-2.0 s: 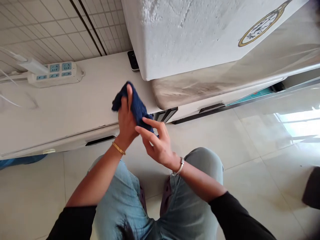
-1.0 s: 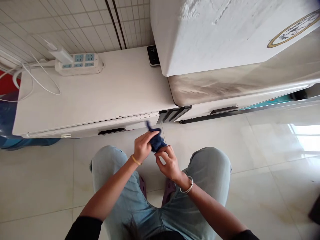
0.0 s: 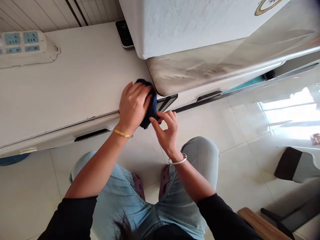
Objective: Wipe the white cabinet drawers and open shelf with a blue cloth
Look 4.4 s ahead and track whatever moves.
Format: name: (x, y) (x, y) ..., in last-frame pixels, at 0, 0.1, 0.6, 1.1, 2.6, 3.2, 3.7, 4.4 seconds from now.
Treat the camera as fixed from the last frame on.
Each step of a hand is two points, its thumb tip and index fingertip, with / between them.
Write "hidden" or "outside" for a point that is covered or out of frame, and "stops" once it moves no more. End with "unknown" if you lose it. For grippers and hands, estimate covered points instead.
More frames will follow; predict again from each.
dark blue cloth: (149, 103) (154, 102) (150, 105) (150, 110) (132, 98) (160, 126) (164, 111) (153, 108)
left hand: (149, 96)/(154, 87) (154, 95)/(159, 87) (149, 102)/(157, 92) (149, 104)/(158, 94) (144, 95)/(152, 80) (153, 130)/(149, 132) (145, 118)/(142, 117) (148, 117)/(150, 106)
right hand: (154, 118)/(155, 117) (154, 115)/(156, 115) (152, 120)/(154, 120) (153, 124)/(154, 125) (147, 110)/(150, 115) (181, 117)/(179, 116) (176, 115)/(177, 108) (159, 112)/(152, 112)

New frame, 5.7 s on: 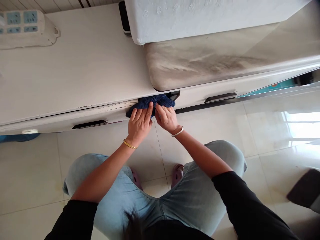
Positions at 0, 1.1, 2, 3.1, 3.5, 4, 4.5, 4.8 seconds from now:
dark blue cloth: (153, 103) (154, 100) (150, 103) (151, 106) (150, 107) (148, 111) (149, 112) (148, 109)
left hand: (149, 117)/(152, 103) (151, 114)/(148, 106) (148, 116)/(147, 102) (148, 118)/(147, 109) (147, 117)/(145, 108) (147, 120)/(147, 112) (148, 120)/(147, 113) (145, 116)/(144, 110)
right hand: (155, 111)/(151, 104) (152, 112)/(152, 100) (156, 104)/(149, 98) (150, 117)/(151, 104) (150, 116)/(150, 102) (150, 119)/(150, 108) (150, 119)/(150, 108) (149, 116)/(149, 104)

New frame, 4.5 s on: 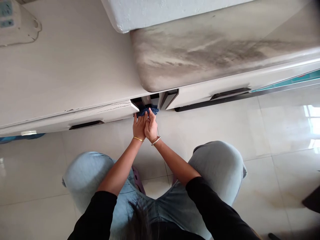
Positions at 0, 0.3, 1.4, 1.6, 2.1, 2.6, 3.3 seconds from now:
dark blue cloth: (147, 111) (146, 108) (144, 103) (147, 108) (149, 116) (159, 123) (161, 122)
left hand: (147, 120)/(146, 112) (143, 116)/(142, 109) (143, 111)/(141, 103) (146, 114)/(145, 109) (148, 125)/(147, 116) (143, 121)/(142, 116) (142, 119)/(144, 125)
right hand: (148, 119)/(148, 108) (145, 118)/(145, 104) (143, 117)/(147, 98) (145, 117)/(149, 102) (146, 121)/(148, 115) (174, 122)/(173, 119) (175, 117)/(180, 122)

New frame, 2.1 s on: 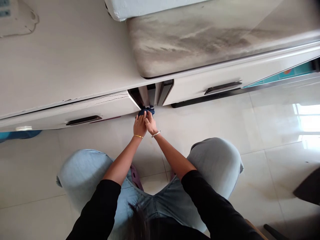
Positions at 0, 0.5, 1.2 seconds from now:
dark blue cloth: (146, 111) (156, 116) (158, 115)
left hand: (146, 120)/(145, 112) (140, 114)/(139, 109) (140, 111)/(141, 119)
right hand: (143, 116)/(145, 111) (171, 113)/(170, 111) (171, 109)/(177, 114)

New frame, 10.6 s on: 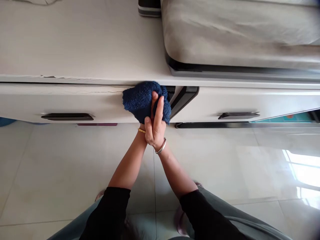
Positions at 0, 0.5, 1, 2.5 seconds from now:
dark blue cloth: (146, 101) (145, 129) (174, 131) (197, 103)
right hand: (147, 118)/(163, 99) (144, 136)/(150, 124) (180, 143)/(190, 134) (194, 105)/(191, 98)

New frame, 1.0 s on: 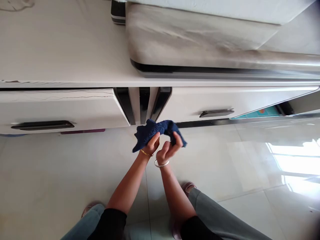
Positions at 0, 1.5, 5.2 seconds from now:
dark blue cloth: (158, 131) (174, 103) (198, 92)
right hand: (165, 143)/(173, 133) (171, 105)/(168, 98) (191, 101)/(193, 96)

